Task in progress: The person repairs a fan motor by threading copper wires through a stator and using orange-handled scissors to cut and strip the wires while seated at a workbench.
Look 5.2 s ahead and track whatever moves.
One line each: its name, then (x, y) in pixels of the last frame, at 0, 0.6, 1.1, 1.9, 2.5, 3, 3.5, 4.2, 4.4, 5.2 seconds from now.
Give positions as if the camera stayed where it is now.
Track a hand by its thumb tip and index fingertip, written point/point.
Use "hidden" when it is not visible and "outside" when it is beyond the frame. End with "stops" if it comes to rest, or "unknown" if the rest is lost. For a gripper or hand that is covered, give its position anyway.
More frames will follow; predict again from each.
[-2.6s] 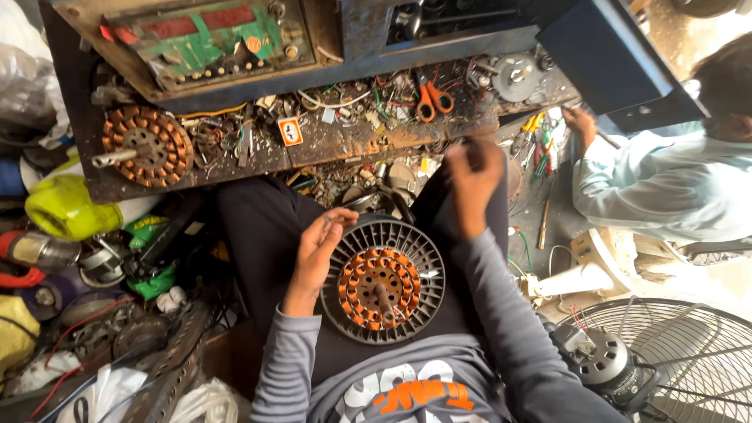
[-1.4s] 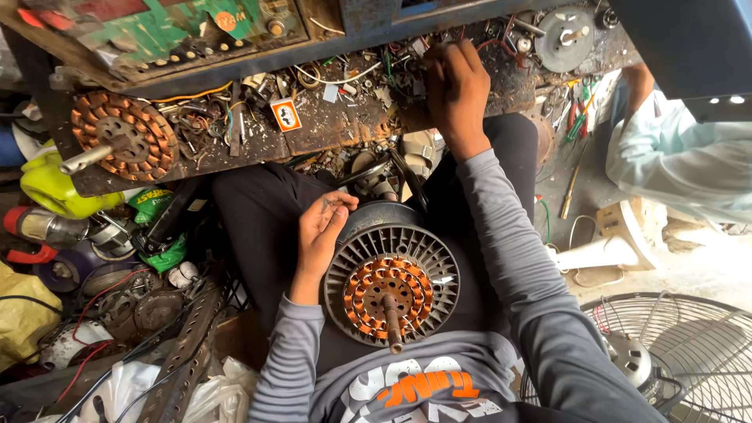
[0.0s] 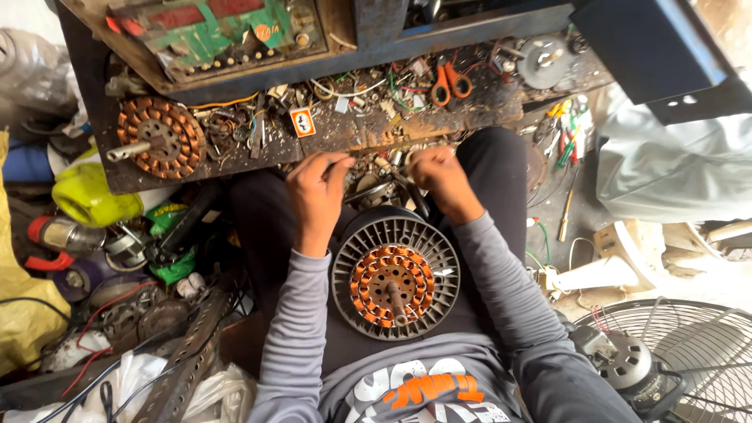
orange-handled scissors: (447, 80) (447, 80) (447, 80) (447, 80) (447, 80) (447, 80) (447, 80) (445, 64) (459, 68) (388, 173)
short thin wire piece: hidden hidden outside (396, 166) (391, 177) (385, 198) (379, 199) (324, 183) (331, 176) (360, 151)
left hand: (349, 159)/(346, 159) (345, 114)/(345, 110) (347, 115)/(339, 97) (377, 147)/(391, 155) (351, 158)/(357, 154) (379, 195)/(375, 190) (372, 202)/(374, 200) (339, 190)/(349, 193) (335, 178)/(343, 181) (354, 154)/(359, 157)
right hand: (417, 170)/(420, 179) (505, 3)/outside outside (404, 178)/(408, 176) (421, 183)/(425, 185) (395, 201)/(399, 195) (387, 207)/(390, 191) (441, 68)/(447, 64) (454, 73)/(465, 76) (393, 196)/(389, 172)

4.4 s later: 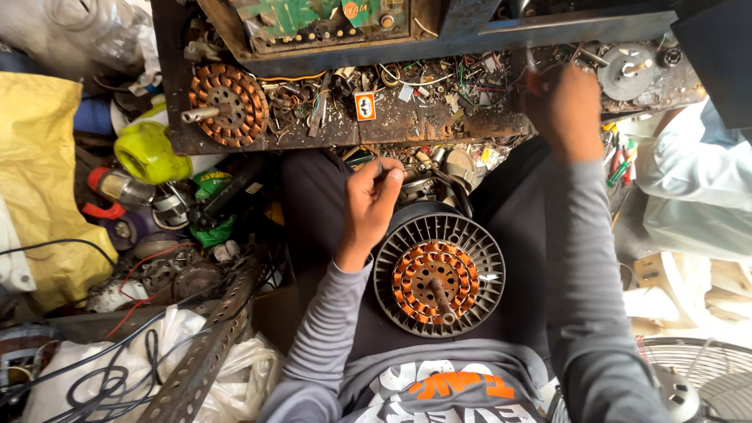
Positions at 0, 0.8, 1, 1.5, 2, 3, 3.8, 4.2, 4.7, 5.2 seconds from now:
orange-handled scissors: (533, 76) (443, 173) (438, 172) (440, 179) (465, 161) (443, 172) (440, 177) (471, 158) (456, 166) (451, 183)
short thin wire piece: (396, 170) (420, 148) (416, 148) (415, 156) (427, 165) (415, 148) hidden hidden hidden hidden
left hand: (399, 173)/(404, 177) (414, 150)/(417, 153) (418, 154)/(421, 156) (415, 160)/(420, 164) (420, 167)/(425, 166) (412, 152)/(417, 153) (411, 157)/(414, 163) (419, 159)/(419, 160) (393, 146)/(418, 153) (333, 144)/(355, 164)
right hand: (528, 81)/(538, 86) (444, 198)/(443, 173) (444, 191)/(440, 165) (446, 197)/(447, 175) (453, 174)/(461, 146) (453, 190)/(448, 164) (450, 195)/(446, 171) (462, 180)/(465, 155) (451, 184)/(454, 161) (455, 206)/(451, 186)

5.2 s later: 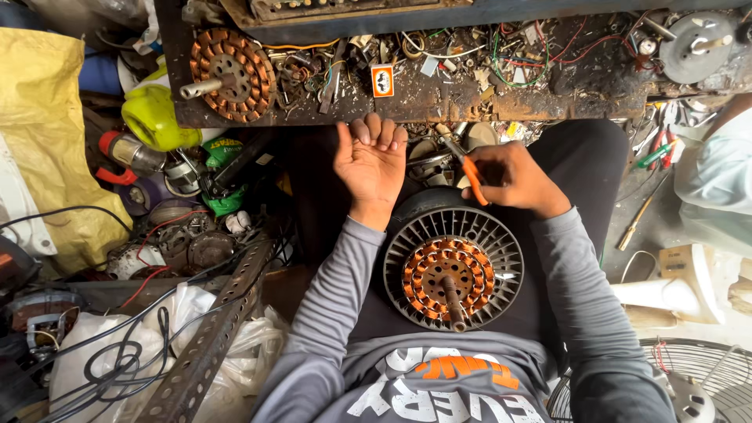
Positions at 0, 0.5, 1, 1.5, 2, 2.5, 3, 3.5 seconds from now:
orange-handled scissors: (468, 168) (456, 170) (456, 162) (454, 165) (451, 164) (450, 161) (521, 96) (527, 60)
left hand: (341, 120)/(364, 144) (348, 121)/(372, 146) (386, 129)/(383, 118) (430, 138)/(425, 138) (429, 136)/(428, 133) (424, 137)/(429, 133) (426, 137)/(431, 138) (430, 129)/(433, 128)
right hand: (470, 194)/(468, 171) (458, 195)/(452, 177) (463, 182)/(451, 163) (461, 183)/(451, 161) (457, 185)/(452, 160) (457, 181)/(462, 162) (511, 104)/(532, 99) (521, 79)/(541, 56)

